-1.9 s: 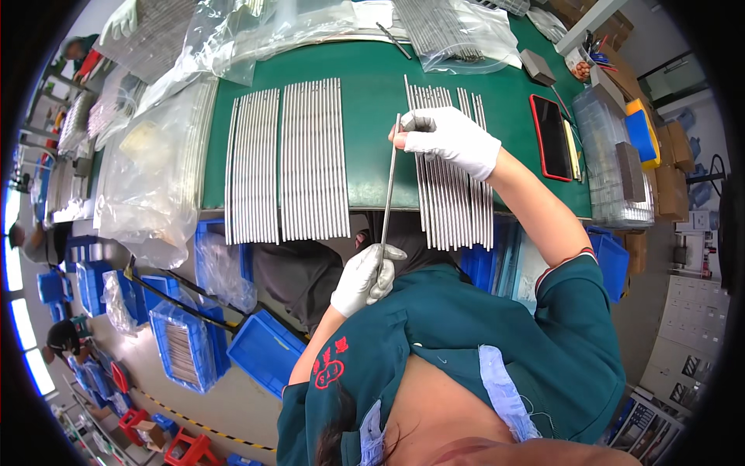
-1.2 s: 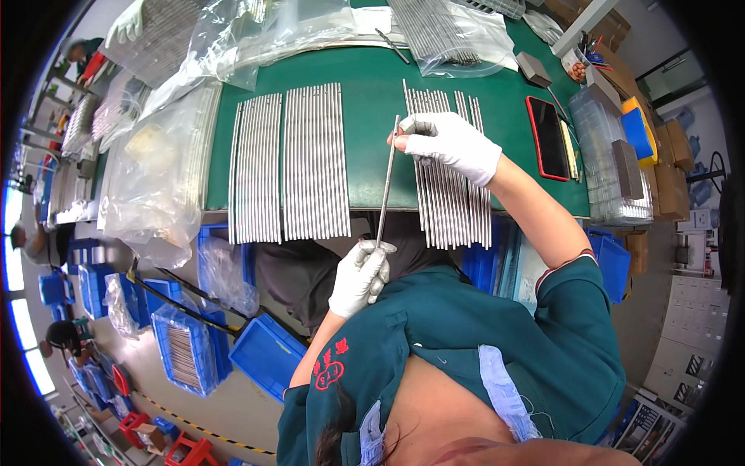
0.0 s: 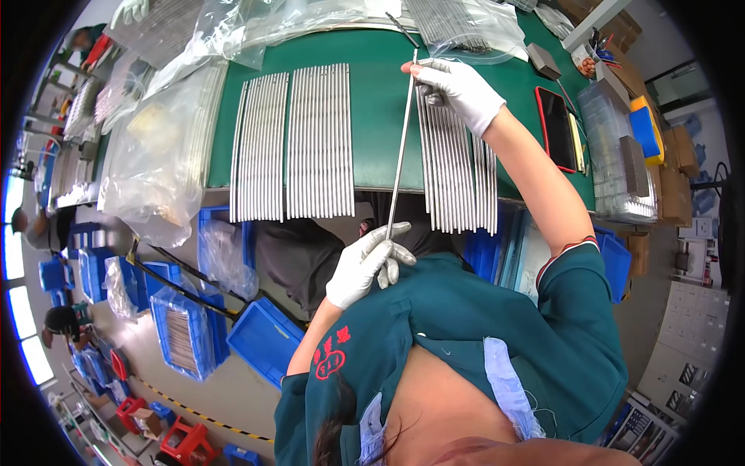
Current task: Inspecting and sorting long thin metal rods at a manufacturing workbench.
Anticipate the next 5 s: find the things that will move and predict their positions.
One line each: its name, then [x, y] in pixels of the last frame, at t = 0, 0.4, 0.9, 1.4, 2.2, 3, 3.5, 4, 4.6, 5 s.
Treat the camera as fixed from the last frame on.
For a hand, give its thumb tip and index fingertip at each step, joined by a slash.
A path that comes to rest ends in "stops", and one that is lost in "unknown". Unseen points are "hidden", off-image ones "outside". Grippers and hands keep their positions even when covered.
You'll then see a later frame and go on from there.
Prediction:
long thin metal rod: [403, 144] [404, 134] [388, 134] [387, 145] [387, 148] [393, 151] [400, 156] [402, 161] [396, 163] [395, 167]
left hand: [387, 240]/[400, 226] [387, 234]/[403, 225] [381, 229]/[403, 223] [391, 226]/[405, 230] [384, 221]/[404, 223] [388, 225]/[407, 229] [392, 222]/[411, 229] [396, 215]/[414, 219] [402, 223]/[411, 227] [395, 220]/[409, 227]
right hand: [415, 70]/[404, 71] [417, 47]/[411, 53] [400, 182]/[396, 171] [434, 162]/[426, 148] [512, 104]/[507, 97] [508, 104]/[504, 97] [507, 107]/[503, 99] [506, 106]/[501, 101] stops

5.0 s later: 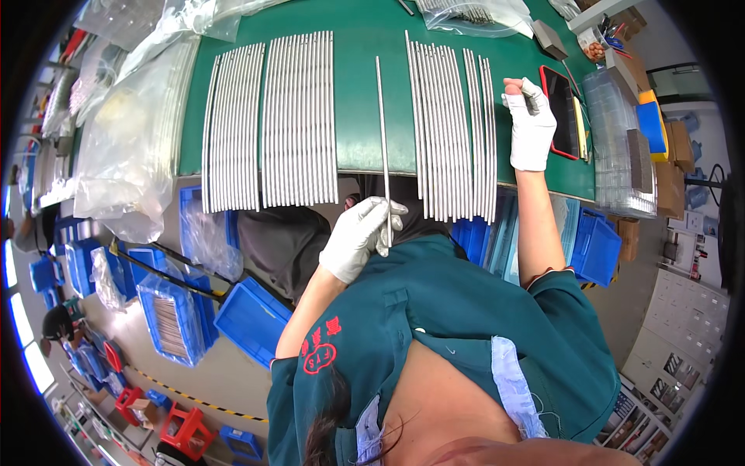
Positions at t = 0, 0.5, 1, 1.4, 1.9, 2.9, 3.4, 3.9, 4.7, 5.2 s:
long thin metal rod: [384, 144] [383, 139] [382, 147] [384, 137] [390, 142] [386, 149] [379, 150] [372, 147] [357, 131] [360, 139]
left hand: [384, 203]/[399, 209] [390, 208]/[399, 214] [381, 217]/[400, 225] [383, 216]/[398, 219] [384, 221]/[387, 230] [384, 237]/[399, 232] [379, 244]/[392, 235] [369, 230]/[384, 228] [364, 224]/[376, 229] [390, 229]/[396, 243]
right hand: [508, 88]/[509, 82] [507, 84]/[506, 74] [505, 88]/[507, 78] [505, 86]/[505, 76] [444, 30]/[428, 45] [397, 23]/[390, 36] [387, 20]/[380, 30] [375, 20]/[368, 29] [535, 64]/[518, 59] [452, 141]/[437, 132]

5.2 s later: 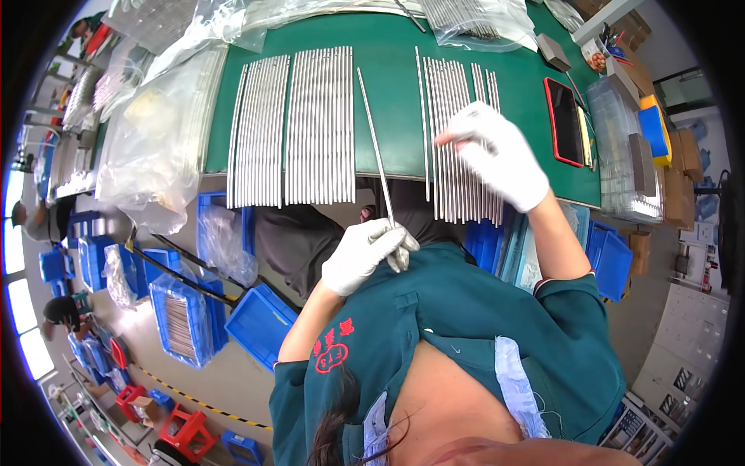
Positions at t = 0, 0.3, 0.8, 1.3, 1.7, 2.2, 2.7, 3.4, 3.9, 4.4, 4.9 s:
long thin metal rod: [376, 147] [384, 155] [402, 110] [390, 125] [389, 129] [386, 130] [393, 130] [381, 129] [377, 129] [390, 128] [373, 128]
left hand: [403, 230]/[408, 246] [411, 245]/[425, 262] [390, 206]/[413, 210] [385, 194]/[409, 213] [368, 201]/[407, 216] [375, 208]/[407, 221] [384, 218]/[402, 220] [380, 216]/[397, 214] [371, 221]/[389, 218] [369, 221]/[388, 218] [361, 213]/[386, 216]
right hand: [460, 147]/[446, 139] [394, 167]/[394, 161] [397, 66]/[399, 77] [424, 128]/[396, 117] [423, 141]/[393, 141] [416, 143]/[386, 140] [427, 146]/[402, 142] [409, 112]/[385, 111] [406, 120]/[379, 114] [425, 120]/[403, 115] [398, 121]/[370, 115]

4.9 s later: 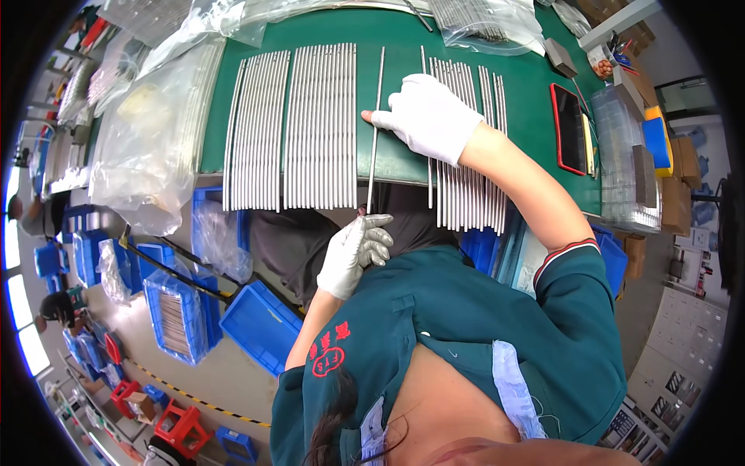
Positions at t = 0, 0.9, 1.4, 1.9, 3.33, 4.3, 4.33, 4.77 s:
long thin metal rod: [375, 129] [381, 129] [385, 132] [392, 133] [429, 73] [388, 145] [386, 148] [394, 148]
left hand: [360, 217]/[386, 219] [365, 220]/[386, 219] [370, 221]/[389, 220] [369, 222]/[388, 221] [392, 213]/[414, 220] [369, 208]/[398, 209] [367, 208]/[396, 210] [383, 223]/[401, 220]
right hand: [401, 123]/[372, 116] [405, 121]/[380, 113] [412, 122]/[389, 114] [424, 125]/[403, 116] [434, 87]/[429, 77] [418, 134]/[391, 133] [414, 134]/[388, 133] [428, 135]/[397, 134]

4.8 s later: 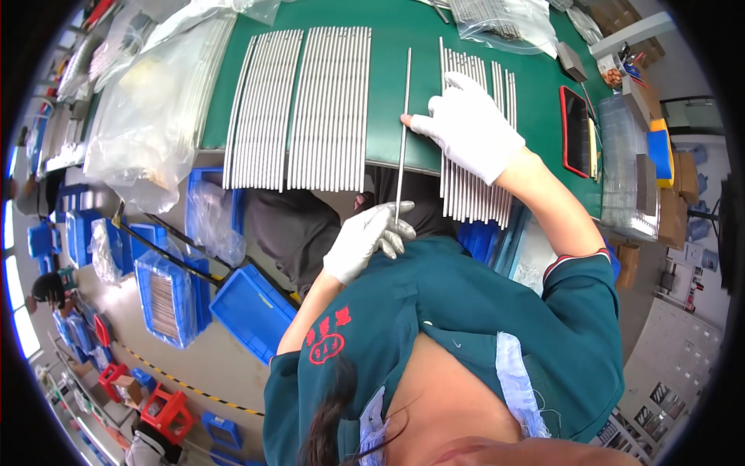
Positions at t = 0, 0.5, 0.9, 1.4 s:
long thin metal rod: [404, 134] [439, 129] [440, 78] [424, 96]
left hand: [388, 209]/[405, 207] [434, 220]/[428, 220] [416, 218]/[432, 221] [392, 182]/[413, 205]
right hand: [439, 123]/[408, 120] [466, 138]/[465, 129] [456, 105]/[455, 99] [430, 66]/[424, 71]

